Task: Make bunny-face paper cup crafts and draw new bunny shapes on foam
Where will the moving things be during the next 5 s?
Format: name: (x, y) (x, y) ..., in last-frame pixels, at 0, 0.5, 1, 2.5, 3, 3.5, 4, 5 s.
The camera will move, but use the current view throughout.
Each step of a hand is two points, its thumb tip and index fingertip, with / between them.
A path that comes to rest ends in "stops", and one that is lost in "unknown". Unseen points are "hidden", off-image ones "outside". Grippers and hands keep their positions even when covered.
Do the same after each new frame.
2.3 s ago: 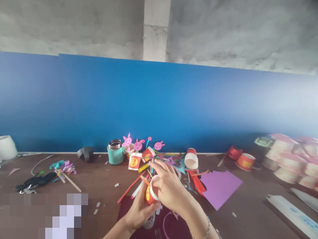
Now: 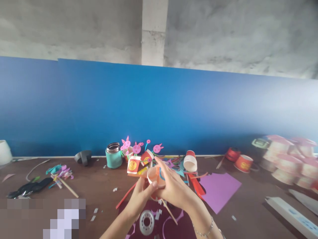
red paper cup with orange and blue strips: (155, 181) (147, 175) (149, 191) (151, 201) (149, 199) (153, 195) (146, 191) (155, 196)
left hand: (155, 179)/(153, 166) (143, 168)/(140, 159) unknown
right hand: (155, 190)/(156, 157) (162, 162)/(158, 168) (156, 172)/(151, 177) (153, 178)/(157, 192) (149, 177)/(153, 189) (153, 171)/(158, 182) (152, 174)/(154, 164) (155, 168)/(154, 169)

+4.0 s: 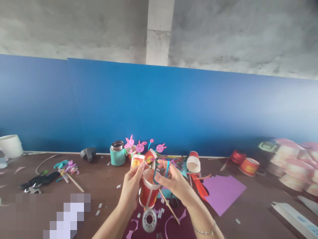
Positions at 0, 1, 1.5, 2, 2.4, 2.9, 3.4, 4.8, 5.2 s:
red paper cup with orange and blue strips: (150, 189) (159, 195) (151, 179) (150, 178) (149, 180) (148, 180) (149, 182) (140, 168) (133, 173)
left hand: (146, 163)/(151, 166) (166, 198)/(166, 183) (159, 180)/(158, 164) (146, 166)/(147, 158) (150, 168)/(146, 172) (147, 167)/(140, 174) (147, 166)/(143, 172) (69, 168)/(83, 173) unknown
right hand: (156, 173)/(158, 163) (159, 167)/(158, 169) (163, 165)/(159, 164) (149, 192)/(148, 178) (148, 194)/(147, 184) (148, 195)/(151, 191) (155, 172)/(150, 174) (139, 173)/(139, 171) (133, 177)/(134, 173)

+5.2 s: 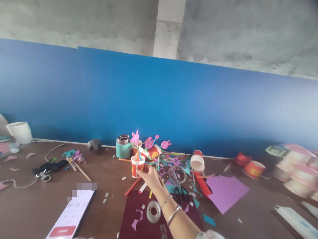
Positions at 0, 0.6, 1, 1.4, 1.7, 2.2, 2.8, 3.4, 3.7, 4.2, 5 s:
red paper cup with orange and blue strips: (138, 167) (127, 165) stops
long red strip: (133, 187) (133, 187) (133, 187) (133, 187) (133, 187) (147, 179) (163, 192) (161, 195) (161, 195) (160, 194) (149, 178)
right hand: (137, 170)/(139, 166) (170, 177)/(166, 176) (171, 186)/(168, 184) (171, 193)/(164, 186) (173, 192)/(166, 184) (171, 189)/(166, 186) (167, 186)/(165, 178) (160, 191)/(160, 195) (160, 192)/(160, 196) (159, 192)/(159, 196) (173, 182)/(170, 182)

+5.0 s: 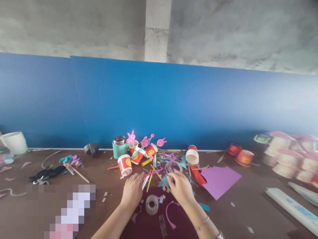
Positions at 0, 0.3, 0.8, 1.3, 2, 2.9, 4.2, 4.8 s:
clear tape roll: (152, 204) (152, 204) (152, 204) (146, 192) (141, 183) (134, 176) stops
purple foam sheet: (220, 181) (220, 181) (220, 181) (223, 180) (196, 174) (183, 181) (192, 174) (192, 174)
long red strip: (146, 174) (134, 179) stops
black-handled scissors: hidden (174, 182) (174, 182) (187, 182) hidden hidden hidden hidden
scrap of clear tape: (162, 226) (162, 226) (162, 226) (162, 226) (162, 226) (162, 226) (166, 225) (202, 225)
left hand: (140, 180)/(145, 174) (136, 182)/(140, 171) (159, 215)/(160, 186) (153, 191)/(155, 180) (145, 184)/(146, 172) (136, 176)/(134, 167) (137, 177)/(136, 168) (137, 177)/(137, 168)
right hand: (169, 177)/(167, 177) (172, 183)/(172, 180) (174, 184)/(173, 177) (195, 178)/(191, 173) (182, 180)/(176, 169) (153, 215)/(157, 178) (167, 215)/(168, 219) (240, 225)/(226, 224)

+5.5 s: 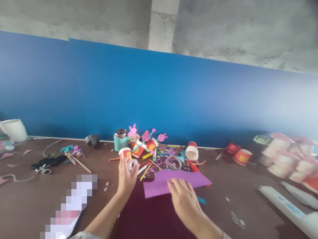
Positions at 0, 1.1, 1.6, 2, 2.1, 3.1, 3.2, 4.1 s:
clear tape roll: (133, 165) (143, 201) (142, 196) (143, 190) (143, 190) (143, 202) stops
purple foam sheet: (175, 181) (175, 199) (174, 199) (161, 196) stops
left hand: (136, 164)/(132, 156) (142, 206)/(145, 181) (143, 204)/(145, 181) (139, 182)/(146, 181) (139, 182)/(146, 181) (140, 219)/(148, 188) (139, 215)/(148, 188) (139, 220)/(146, 188)
right hand: (177, 189)/(168, 180) (169, 216)/(158, 202) (169, 216)/(158, 202) (155, 200)/(153, 176) (150, 203)/(150, 175) (146, 214)/(144, 194) (152, 205)/(147, 189) (150, 171)/(144, 171)

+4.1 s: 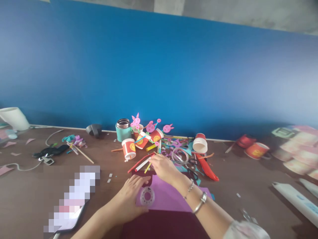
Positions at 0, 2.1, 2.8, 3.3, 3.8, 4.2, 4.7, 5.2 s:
clear tape roll: (147, 196) (143, 202) (144, 208) (144, 207) (145, 205) (145, 203) stops
white marker with red end: (143, 164) (151, 158) (127, 187) (122, 191) (126, 182) (135, 176) (145, 174) (155, 178)
left hand: (144, 212)/(151, 181) (156, 229)/(150, 198) (159, 226)/(153, 202) (158, 225)/(152, 204) (161, 222)/(153, 200) (159, 220)/(152, 198) (159, 225)/(152, 199) (156, 224)/(151, 198)
right hand: (155, 163)/(149, 163) (145, 160)/(146, 166) (124, 192)/(130, 197) (122, 199)/(129, 200) (124, 188)/(132, 190) (131, 178)/(137, 183) (140, 176)/(142, 181) (150, 178)/(150, 184)

